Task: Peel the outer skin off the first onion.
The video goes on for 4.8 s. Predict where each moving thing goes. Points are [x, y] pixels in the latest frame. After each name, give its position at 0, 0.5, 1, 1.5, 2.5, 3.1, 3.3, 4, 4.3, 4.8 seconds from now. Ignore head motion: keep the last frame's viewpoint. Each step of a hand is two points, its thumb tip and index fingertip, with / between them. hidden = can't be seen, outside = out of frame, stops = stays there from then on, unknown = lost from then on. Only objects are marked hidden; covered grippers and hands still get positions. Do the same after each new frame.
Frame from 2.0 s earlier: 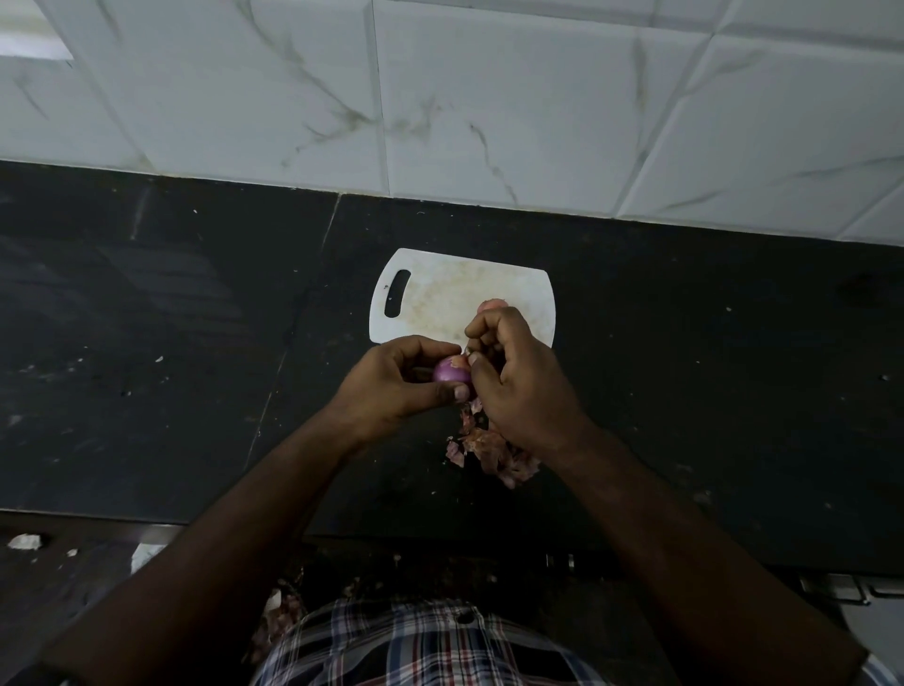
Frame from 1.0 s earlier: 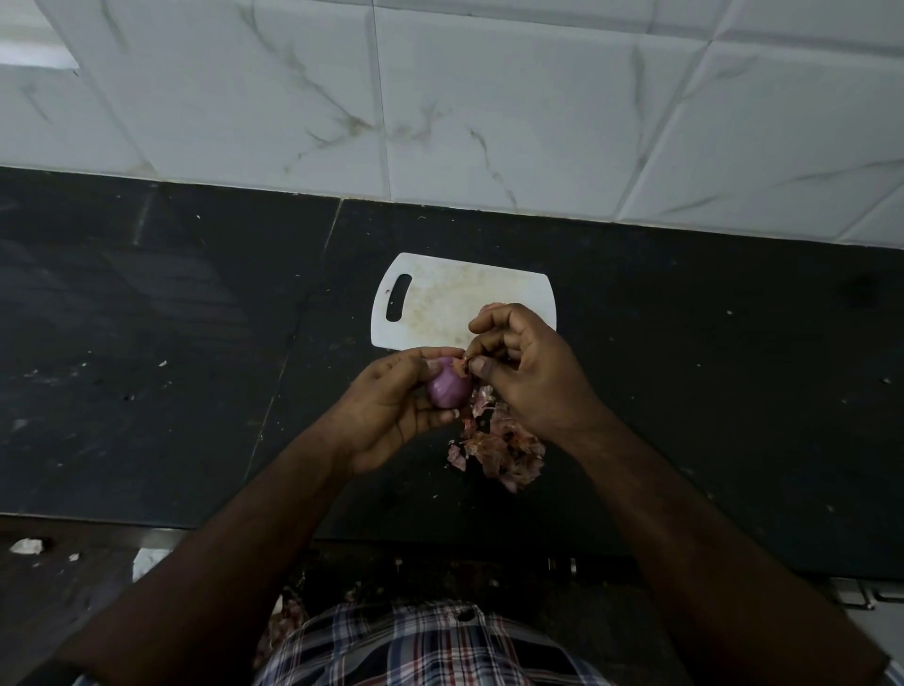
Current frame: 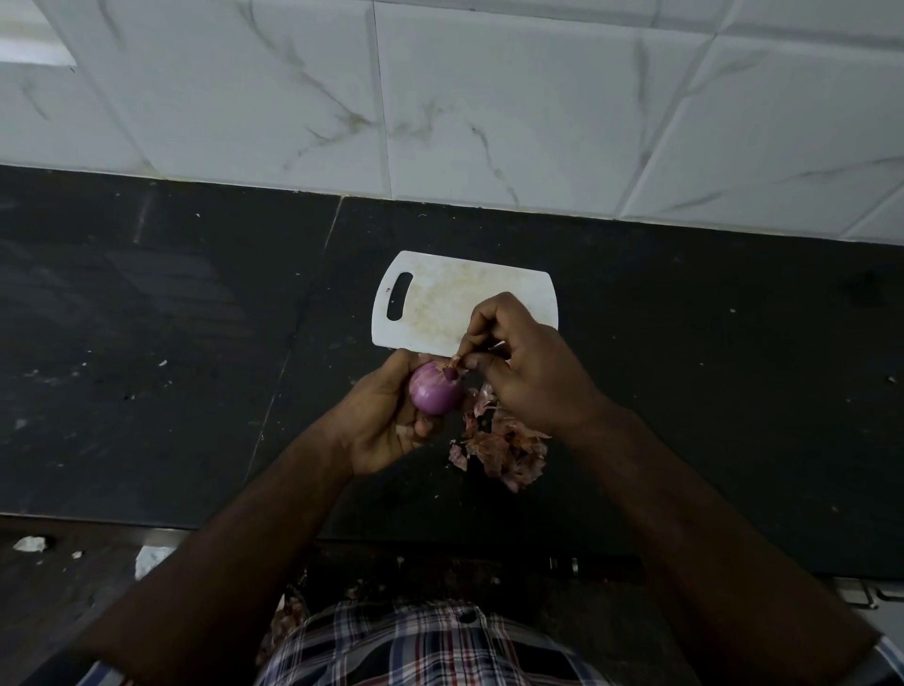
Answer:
small purple onion: [435, 388] [437, 372] [444, 379] [439, 378] [443, 377] [445, 377] [444, 378] [447, 385] [450, 387] [455, 382]
left hand: [435, 359]/[459, 378] [460, 385]/[449, 359] [443, 381]/[463, 374] [435, 376]/[453, 358] [443, 378]/[452, 359] [446, 370]/[451, 361] [441, 373]/[457, 365] [447, 368]/[455, 367] [448, 366]/[458, 370] [448, 363]/[465, 363]
right hand: [472, 357]/[470, 334] [465, 366]/[465, 338] [475, 348]/[465, 331] [470, 371]/[459, 334] [473, 366]/[458, 346] [469, 368]/[456, 343] [481, 355]/[467, 334] [475, 378]/[450, 347] [470, 383]/[457, 359] [483, 365]/[466, 354]

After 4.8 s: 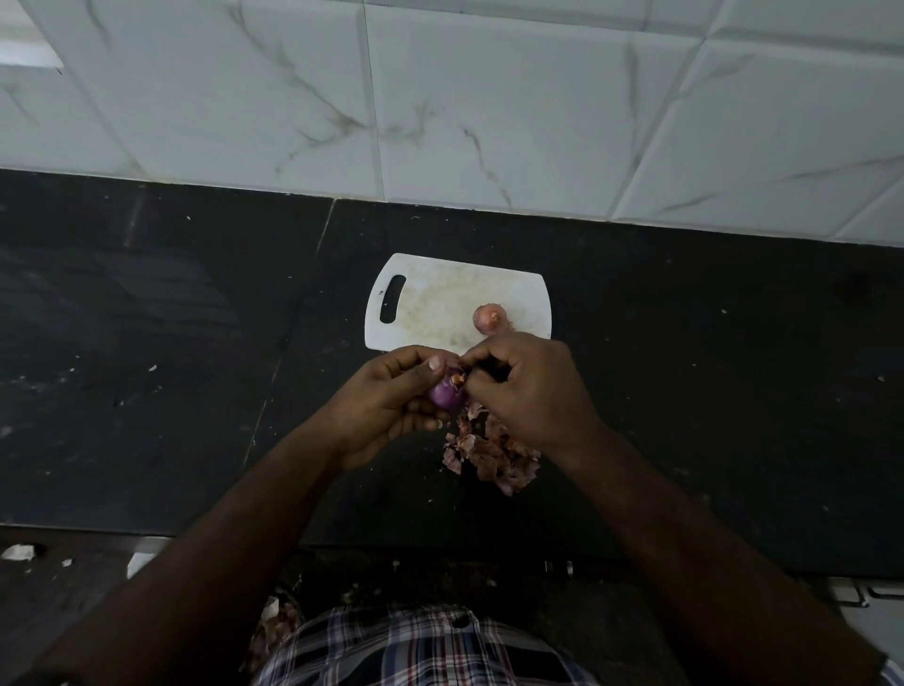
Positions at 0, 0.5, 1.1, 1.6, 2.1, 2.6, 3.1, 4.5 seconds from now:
left hand: [441, 367]/[458, 367] [454, 401]/[450, 363] [447, 388]/[450, 364] [453, 400]/[453, 366] [444, 391]/[455, 365] [458, 409]/[449, 366] [450, 399]/[457, 361] [464, 406]/[462, 360]
right hand: [475, 368]/[459, 358] [478, 377]/[467, 364] [462, 394]/[454, 354] [457, 390]/[457, 359] [466, 378]/[460, 354] [461, 391]/[457, 356] [470, 394]/[462, 351] [482, 373]/[471, 358]

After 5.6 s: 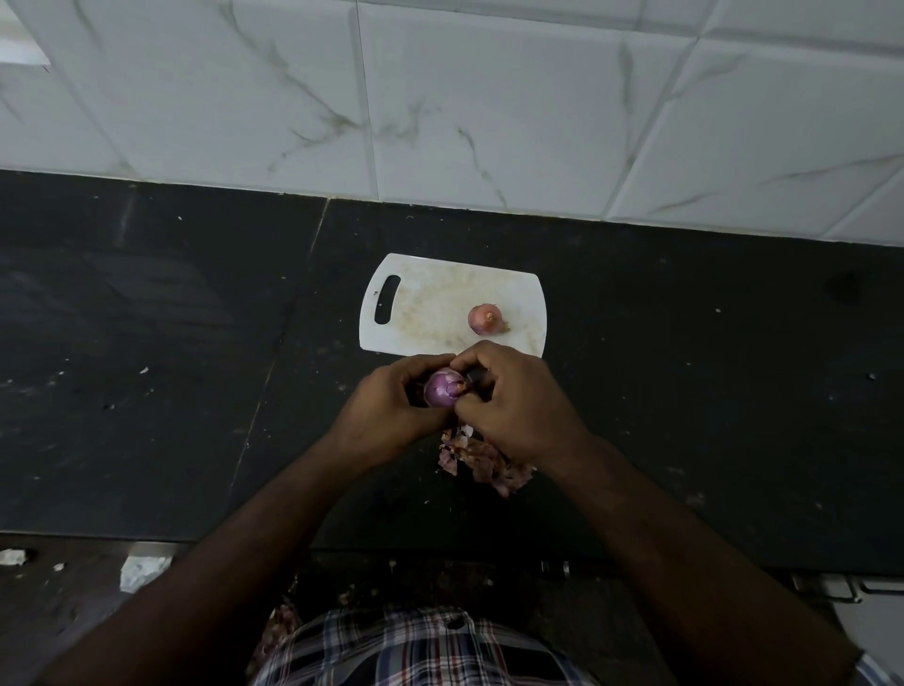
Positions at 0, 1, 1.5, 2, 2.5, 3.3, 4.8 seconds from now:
small purple onion: [446, 388] [392, 365] [423, 373] [399, 359] [414, 354] [430, 358] [427, 371]
left hand: [461, 416]/[460, 363] [378, 348]/[431, 362] [417, 344]/[448, 374] [392, 338]/[416, 358] [398, 341]/[426, 334] [434, 374]/[438, 340] [405, 363]/[435, 344]
right hand: [458, 396]/[452, 365] [505, 398]/[482, 384] [426, 347]/[417, 316] [444, 392]/[420, 373] [443, 363]/[433, 350] [456, 361]/[459, 339] [456, 358]/[453, 334]

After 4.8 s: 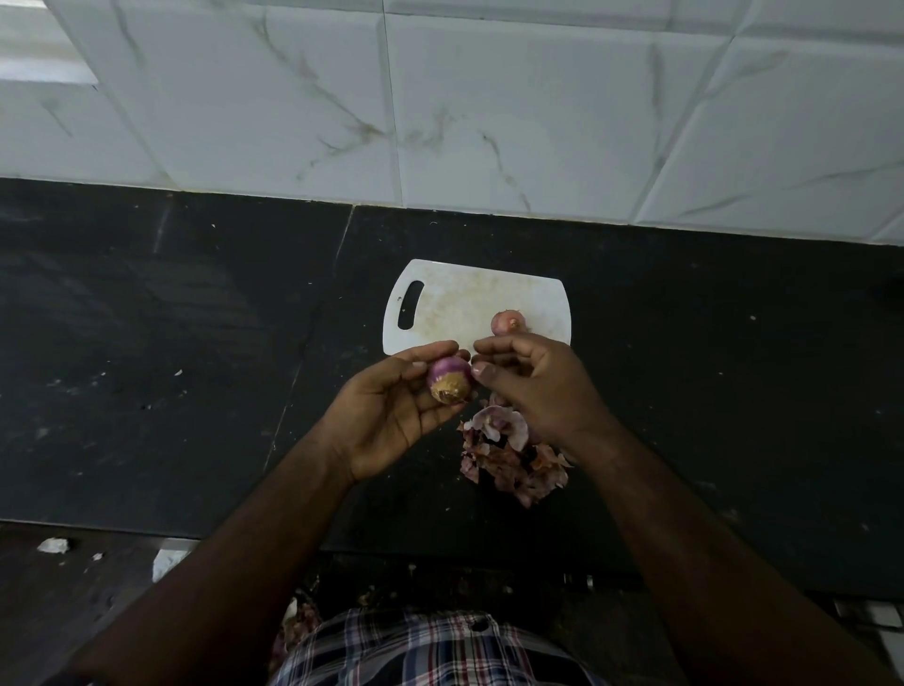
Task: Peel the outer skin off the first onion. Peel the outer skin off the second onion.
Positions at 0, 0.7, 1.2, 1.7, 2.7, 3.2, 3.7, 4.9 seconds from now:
small purple onion: [451, 379] [454, 376] [459, 371] [464, 371] [448, 326] [466, 301] stops
small pinkish-brown onion: [508, 324] [508, 324] [508, 324] [508, 324] [508, 324] [511, 315] [510, 312] [469, 359]
left hand: [429, 370]/[459, 352] [439, 378]/[460, 366] [442, 368]/[466, 363] [451, 375]/[469, 363] [460, 333]/[446, 309] [476, 305]/[456, 291] [478, 302]/[454, 286] [460, 382]/[454, 349]
right hand: [479, 366]/[477, 342] [465, 370]/[468, 347] [470, 367]/[463, 343] [482, 366]/[470, 343] [528, 360]/[533, 335] [520, 331]/[510, 304] [515, 335]/[505, 313] [491, 356]/[485, 340]

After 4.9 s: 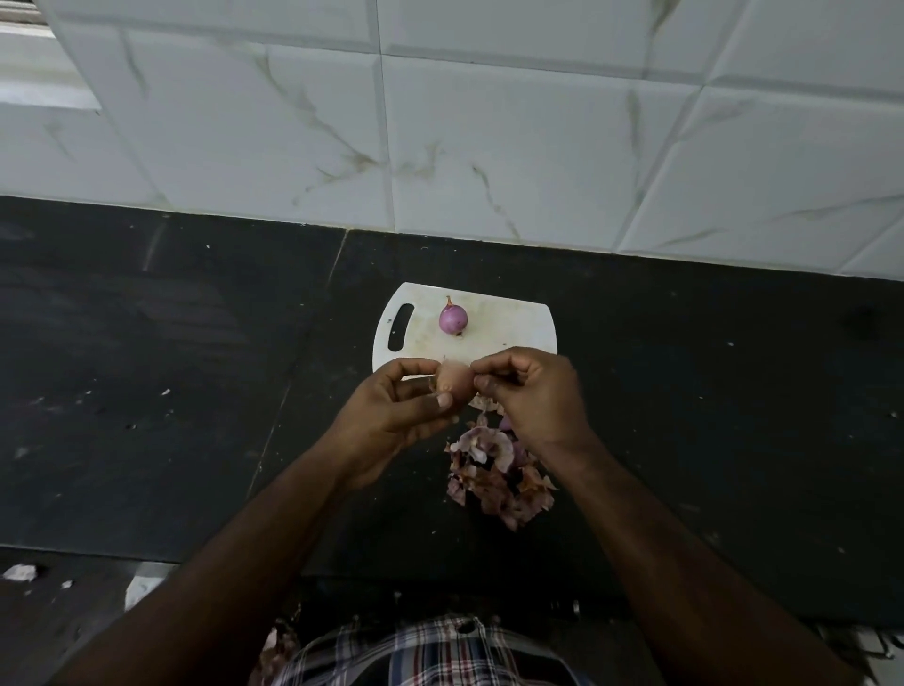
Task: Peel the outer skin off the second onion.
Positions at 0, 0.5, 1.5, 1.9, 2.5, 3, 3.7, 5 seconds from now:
small pinkish-brown onion: [455, 382] [459, 394] [462, 391] [467, 395] [470, 398] [455, 392] [458, 390] [442, 382]
left hand: [447, 404]/[442, 372] [463, 423]/[453, 370] [458, 420]/[456, 367] [464, 424]/[462, 368] [463, 433]/[467, 374] [453, 429]/[449, 371] [463, 419]/[454, 371] [433, 388]/[444, 366]
right hand: [477, 379]/[472, 364] [464, 377]/[461, 376] [485, 388]/[475, 365] [475, 376]/[470, 374] [483, 381]/[479, 358] [518, 406]/[496, 391] [473, 388]/[468, 372] [487, 385]/[476, 380]

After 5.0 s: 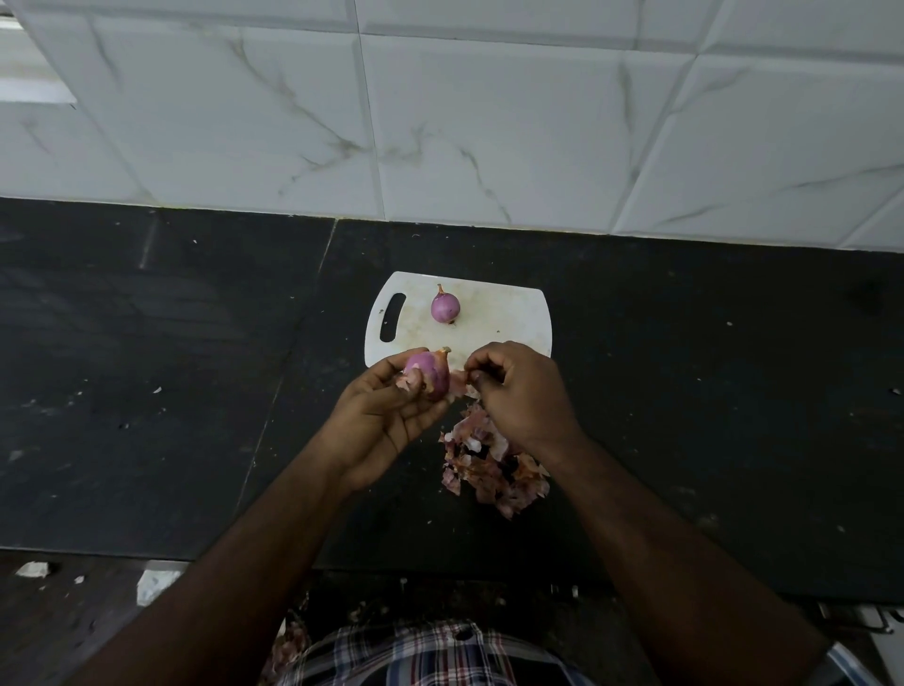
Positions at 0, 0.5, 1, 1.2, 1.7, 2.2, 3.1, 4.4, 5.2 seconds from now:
small pinkish-brown onion: [427, 373] [429, 377] [437, 378] [445, 383] [437, 379] [445, 391] [436, 390] stops
left hand: [420, 379]/[433, 356] [418, 373]/[436, 352] [440, 386]/[438, 355] [434, 378]/[452, 359] [430, 370]/[453, 362] [432, 384]/[454, 375] [422, 374]/[451, 379] [436, 376]/[450, 368] [433, 379]/[447, 363]
right hand: [477, 374]/[466, 369] [452, 355]/[454, 344] [456, 362]/[455, 336] [464, 360]/[461, 340] [453, 370]/[455, 341] [458, 371]/[452, 352] [459, 368]/[463, 344] [456, 372]/[457, 373] [451, 377]/[459, 350]

